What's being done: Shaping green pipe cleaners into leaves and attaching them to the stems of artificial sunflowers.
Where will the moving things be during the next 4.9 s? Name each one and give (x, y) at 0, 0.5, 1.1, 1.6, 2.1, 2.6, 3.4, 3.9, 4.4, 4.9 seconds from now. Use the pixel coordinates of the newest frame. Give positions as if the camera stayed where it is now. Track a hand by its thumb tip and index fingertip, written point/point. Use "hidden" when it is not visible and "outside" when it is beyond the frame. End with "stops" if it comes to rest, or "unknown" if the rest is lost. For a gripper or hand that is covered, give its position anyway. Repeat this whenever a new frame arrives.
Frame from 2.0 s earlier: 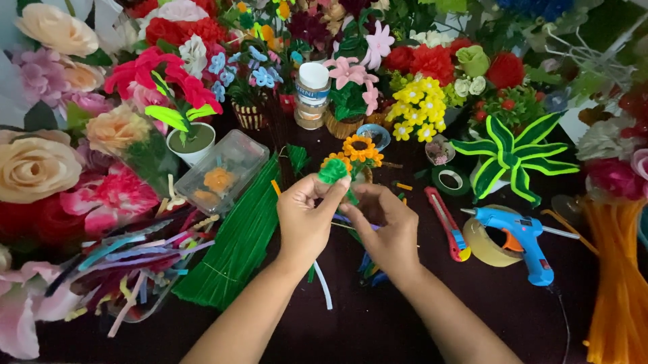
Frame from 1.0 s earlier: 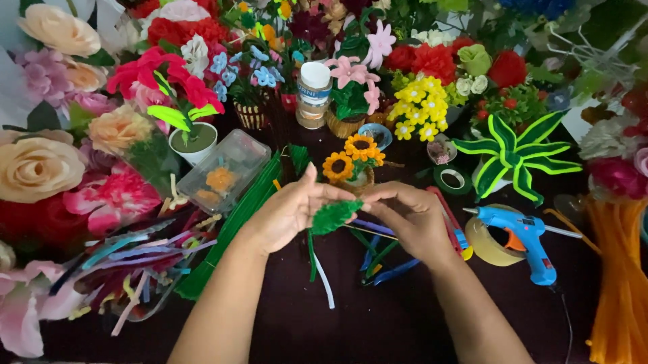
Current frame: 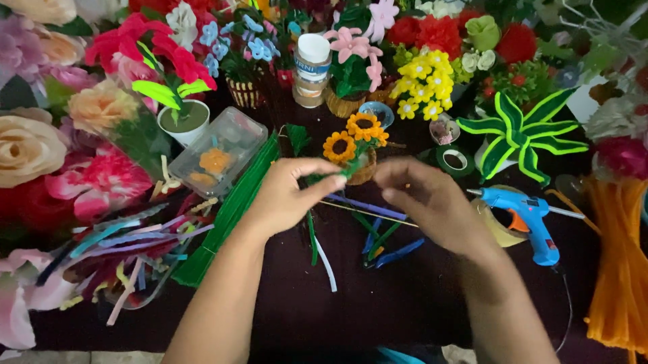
green pipe cleaner leaf: (329, 177) (342, 158) (331, 152) (336, 151) (331, 173) (330, 183) (326, 159) (349, 176) (364, 190) (381, 201)
blue-handled cutting pliers: (383, 247) (383, 247) (395, 218) (390, 192) (372, 198) (376, 203) (361, 245) (356, 262) stops
left hand: (343, 182)/(349, 174) (337, 169)/(343, 163) (329, 161)/(334, 155) (329, 163)/(334, 158) (335, 175)/(342, 164) (341, 189)/(341, 176) (325, 163)/(329, 146) (335, 162)/(333, 149) (350, 178)/(357, 173) (364, 208)/(368, 206)
right hand: (382, 200)/(376, 177) (426, 226)/(418, 226) (421, 225)/(411, 234) (397, 219)/(393, 174) (365, 214)/(359, 179) (376, 213)/(366, 190) (357, 264)/(355, 223) (367, 206)/(376, 177) (373, 191)/(368, 195) (398, 177)/(383, 196)

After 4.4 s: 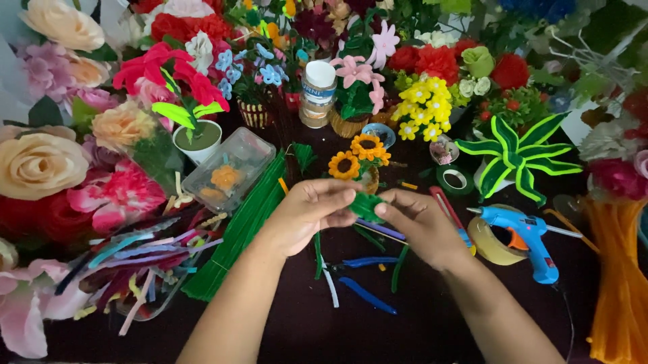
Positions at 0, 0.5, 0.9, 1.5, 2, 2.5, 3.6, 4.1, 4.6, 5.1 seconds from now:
green pipe cleaner leaf: (367, 207) (382, 217) (369, 202) (401, 182) (408, 185) (399, 195) (383, 203) stops
small pot of orange sunflowers: (357, 166) (357, 166) (357, 166) (355, 170) (359, 169) (355, 175) (365, 181) stops
left hand: (354, 195)/(360, 190) (366, 224)/(371, 222) (355, 201)/(359, 206) (364, 205)/(326, 172) (372, 201)/(343, 171) (374, 202)/(355, 172) (371, 213)/(363, 171) (374, 214)/(364, 168) (375, 215)/(364, 172) (373, 218)/(361, 166)
right hand: (375, 207)/(370, 211) (399, 195)/(384, 213) (375, 210)/(367, 190) (395, 183)/(394, 177) (404, 182)/(399, 174) (393, 189)/(381, 179) (397, 191)/(374, 185) (398, 196)/(378, 185) (394, 191)/(377, 186) (392, 195)/(376, 187)

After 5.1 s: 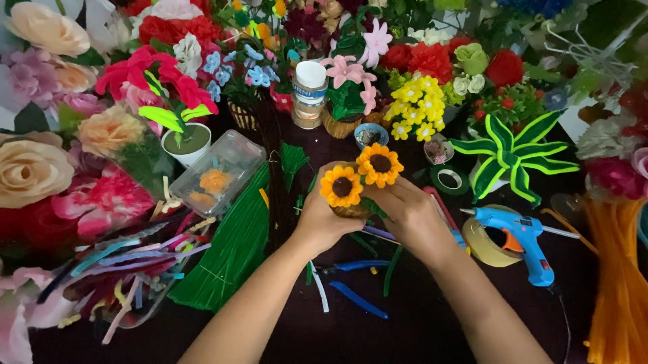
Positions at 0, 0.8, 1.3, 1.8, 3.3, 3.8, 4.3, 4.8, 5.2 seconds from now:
green pipe cleaner leaf: (372, 207) (371, 208) (371, 210) (373, 211) (374, 209) (373, 210) (373, 210) (354, 183) (353, 176)
small pot of orange sunflowers: (354, 187) (354, 188) (353, 188) (355, 190) (355, 190) (356, 190) (357, 190) (337, 171) (326, 168)
left hand: (363, 222)/(351, 168) (363, 223)/(349, 166) (361, 226)/(352, 172) (362, 226)/(351, 172) (367, 232)/(356, 178) (367, 231)/(355, 177) (367, 232)/(354, 173) (367, 219)/(359, 189) (373, 206)/(351, 166)
right hand: (383, 198)/(366, 190) (388, 204)/(364, 194) (382, 200)/(359, 192) (381, 197)/(364, 200) (369, 199)/(360, 201) (379, 198)/(361, 201) (375, 197)/(368, 207) (366, 201)/(357, 195) (372, 195)/(365, 179)

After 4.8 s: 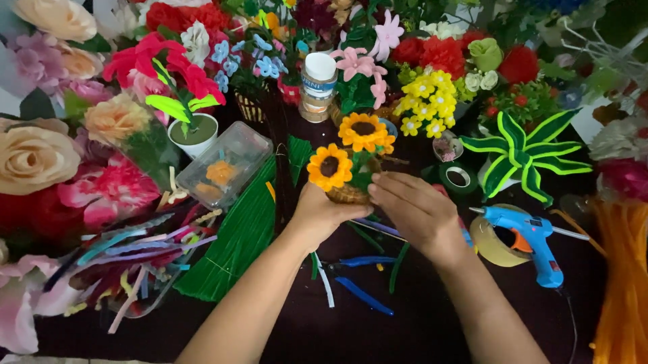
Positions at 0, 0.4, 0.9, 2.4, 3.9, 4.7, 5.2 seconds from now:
green pipe cleaner leaf: (364, 178) (363, 172) (390, 168) (378, 172) (370, 152) (390, 163) (383, 169)
small pot of orange sunflowers: (346, 166) (335, 162) (356, 173) (350, 178) (336, 161) (360, 162) (356, 168)
left hand: (376, 215)/(369, 184) (382, 202)/(361, 161) (377, 207)/(337, 148) (393, 213)/(362, 157) (364, 201)/(334, 153) (333, 201)/(307, 143) (322, 192)/(310, 150)
right hand: (376, 197)/(367, 190) (382, 191)/(376, 175) (398, 166)/(388, 181) (394, 168)/(386, 161) (398, 174)/(393, 152) (348, 196)/(379, 167) (349, 193)/(392, 149)

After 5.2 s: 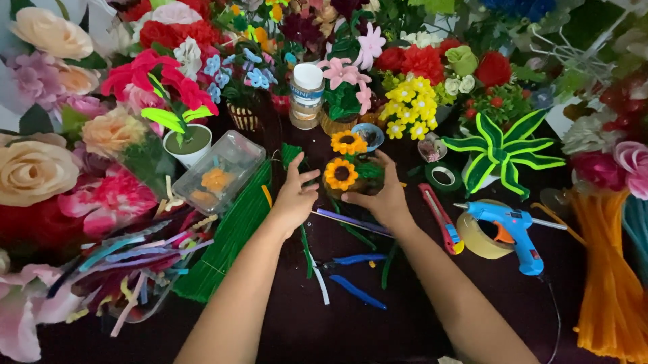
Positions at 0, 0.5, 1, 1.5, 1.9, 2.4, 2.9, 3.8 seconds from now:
long green pipe cleaner: hidden hidden hidden hidden (253, 209) (376, 113) (296, 170) (272, 190)
short green pipe cleaner piece: (358, 236) (358, 236) (358, 236) (358, 236) (358, 236) (358, 236) (354, 220) (344, 189)
left hand: (313, 195)/(301, 155) (303, 183)/(300, 150) (218, 192)/(234, 160) (248, 279)/(219, 218) (252, 278)/(250, 244) (258, 268)/(252, 235) (286, 132)/(305, 123) (272, 143)/(281, 139)
right hand: (339, 194)/(378, 151) (339, 193)/(384, 142) (269, 244)/(262, 245) (267, 246)/(253, 248) (259, 204)/(255, 201) (414, 120)/(411, 115) (322, 215)/(314, 195) (376, 205)/(372, 209)

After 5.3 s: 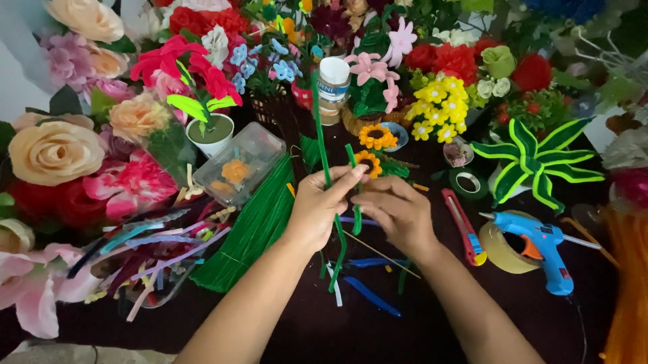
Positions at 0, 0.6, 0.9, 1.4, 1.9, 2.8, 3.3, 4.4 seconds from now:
long green pipe cleaner: (328, 182) (333, 181) (328, 181) (320, 176) (310, 170) (310, 179) (278, 176) (255, 167)
short green pipe cleaner piece: (355, 187) (361, 171) (355, 172) (348, 169) (334, 166) (307, 153) (273, 148) (246, 139)
short green pipe cleaner piece: (403, 275) (403, 275) (403, 275) (403, 275) (403, 275) (406, 252) (307, 209) hidden
left hand: (365, 170)/(368, 167) (363, 168)/(371, 170) (364, 174)/(365, 169) (355, 167)/(356, 152) (338, 160)/(341, 150) (326, 157)/(337, 150) (287, 138)/(303, 136) (258, 130)/(276, 127)
right hand: (354, 202)/(351, 195) (359, 196)/(370, 201) (357, 198)/(369, 205) (360, 195)/(360, 190) (414, 226)/(408, 220) (443, 265)/(428, 252) (314, 218)/(304, 222) (304, 263)/(291, 262)

